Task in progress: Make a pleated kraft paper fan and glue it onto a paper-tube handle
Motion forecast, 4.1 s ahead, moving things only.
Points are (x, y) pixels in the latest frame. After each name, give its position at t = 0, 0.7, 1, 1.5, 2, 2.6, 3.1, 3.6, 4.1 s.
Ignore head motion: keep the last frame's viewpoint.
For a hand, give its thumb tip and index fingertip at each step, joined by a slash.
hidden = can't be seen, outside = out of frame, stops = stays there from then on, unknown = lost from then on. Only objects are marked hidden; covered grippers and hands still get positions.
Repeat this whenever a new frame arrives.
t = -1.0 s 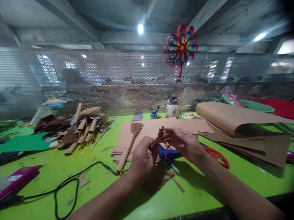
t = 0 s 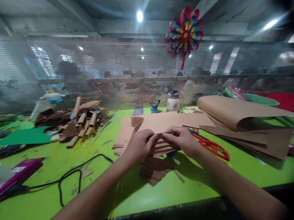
pleated kraft paper piece: (162, 145) (157, 138) (155, 141) (151, 146) (151, 143) (156, 135) (160, 142) (151, 129) (144, 123)
large scissors with red and yellow handles: (210, 149) (210, 149) (210, 149) (210, 149) (210, 149) (210, 149) (203, 150) (196, 156) (185, 166)
left hand: (158, 137)/(155, 144) (151, 129)/(149, 138) (154, 134)/(154, 138) (151, 128)/(147, 138) (148, 127)/(145, 136) (153, 128)/(149, 136) (157, 133)/(154, 141) (144, 124)/(145, 131) (135, 119)/(139, 124)
right hand: (164, 136)/(165, 138) (163, 139)/(162, 141) (162, 138)/(160, 147) (159, 149)/(159, 153) (158, 145)/(160, 151) (178, 132)/(174, 141) (208, 158)/(195, 140) unknown

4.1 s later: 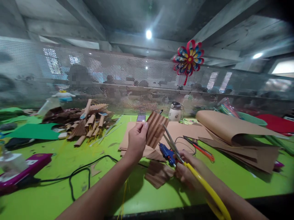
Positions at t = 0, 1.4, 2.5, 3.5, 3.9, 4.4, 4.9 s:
pleated kraft paper piece: (156, 129) (159, 131) (161, 133) (163, 136) (167, 140) (165, 140) (165, 142)
large scissors with red and yellow handles: (189, 170) (182, 169) stops
left hand: (149, 125)/(151, 129) (152, 126)/(155, 129) (154, 127)/(156, 130) (157, 129)/(156, 135) (161, 133)/(160, 140) stops
right hand: (176, 165)/(173, 163) (169, 162)/(166, 155) (172, 162)/(168, 156) (172, 161)/(168, 159) stops

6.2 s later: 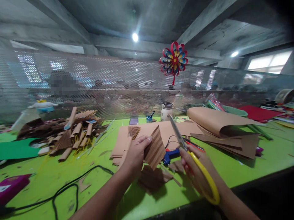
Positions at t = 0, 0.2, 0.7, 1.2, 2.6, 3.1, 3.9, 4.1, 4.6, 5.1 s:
pleated kraft paper piece: (155, 149) (154, 148) (149, 138) (153, 139) (140, 134) (139, 133) (158, 138) (162, 142) (167, 148) (169, 149)
large scissors with red and yellow handles: (191, 156) (201, 147) (209, 143) (213, 148) stops
left hand: (154, 140)/(153, 145) (154, 139)/(153, 143) (151, 141)/(151, 135) (150, 142)/(153, 140) (139, 136)/(143, 135) (139, 136)/(142, 135) (151, 141)/(154, 139) (154, 143)/(158, 142) (160, 149)/(165, 149) (162, 152)/(170, 147)
right hand: (180, 149)/(179, 151) (193, 145)/(195, 141) (210, 143)/(208, 138) (174, 142)/(170, 141) (152, 154)/(150, 155) (158, 153)/(159, 156) (181, 144)/(181, 147) (169, 126)/(168, 134) (167, 145)/(165, 142) (168, 146)/(164, 136)

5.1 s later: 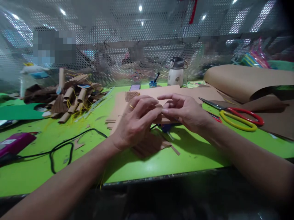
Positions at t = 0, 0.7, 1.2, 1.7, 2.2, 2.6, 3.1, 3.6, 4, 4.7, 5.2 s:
pleated kraft paper piece: (164, 116) (160, 106) (155, 112) (153, 112) (152, 109) (151, 111) (151, 110) (152, 112) (155, 110) (159, 114) (161, 114)
left hand: (155, 119)/(165, 114) (145, 103)/(147, 102) (154, 114)/(154, 102) (152, 111)/(150, 103) (154, 114)/(153, 102) (151, 107)/(152, 106) (147, 104)/(148, 109) (152, 111)/(156, 106) (158, 116)/(162, 103) (156, 116)/(165, 108) (158, 120)/(163, 116)
right hand: (163, 113)/(159, 100) (166, 103)/(163, 102) (162, 110)/(159, 108) (160, 114)/(156, 108) (161, 114)/(157, 105) (159, 114)/(156, 108) (159, 111)/(159, 107) (159, 113)/(158, 107) (162, 108)/(162, 103) stops

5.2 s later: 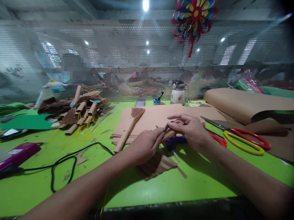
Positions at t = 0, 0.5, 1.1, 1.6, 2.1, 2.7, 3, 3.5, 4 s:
pleated kraft paper piece: (169, 130) (167, 127) (167, 126) (171, 125) (172, 124) (172, 122) (175, 122) (181, 123) (178, 122)
left hand: (166, 136)/(170, 132) (162, 135)/(169, 124) (166, 136)/(169, 124) (164, 135)/(170, 127) (167, 138)/(171, 127) (165, 135)/(170, 128) (163, 133)/(167, 134) (162, 132)/(162, 139) (163, 134)/(163, 141)
right hand: (170, 125)/(169, 119) (171, 123)/(169, 118) (172, 120)/(172, 115) (169, 124)/(171, 109) (170, 123)/(171, 109) (170, 122)/(172, 110) (168, 126)/(167, 114) (169, 124)/(172, 126) (164, 130)/(162, 127)

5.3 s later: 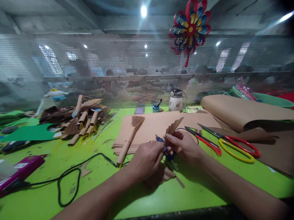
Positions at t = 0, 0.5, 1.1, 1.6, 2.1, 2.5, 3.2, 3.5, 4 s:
pleated kraft paper piece: (173, 128) (173, 131) (174, 131) (171, 132) (172, 133) (171, 134) (162, 151) (164, 149) (167, 146)
left hand: (164, 151)/(164, 154) (159, 150)/(158, 152) (165, 144)/(171, 152) (166, 146)/(170, 151) (166, 145)/(166, 153) (166, 146)/(165, 154) (164, 150)/(164, 155) (165, 146)/(162, 158) (163, 145)/(163, 153)
right hand: (167, 137)/(165, 140) (165, 138)/(163, 137) (169, 139)/(167, 142) (164, 144)/(165, 145) (163, 143)/(164, 144) (163, 143)/(163, 149) (162, 153)/(163, 156) (164, 150)/(163, 154) (166, 147)/(162, 148)

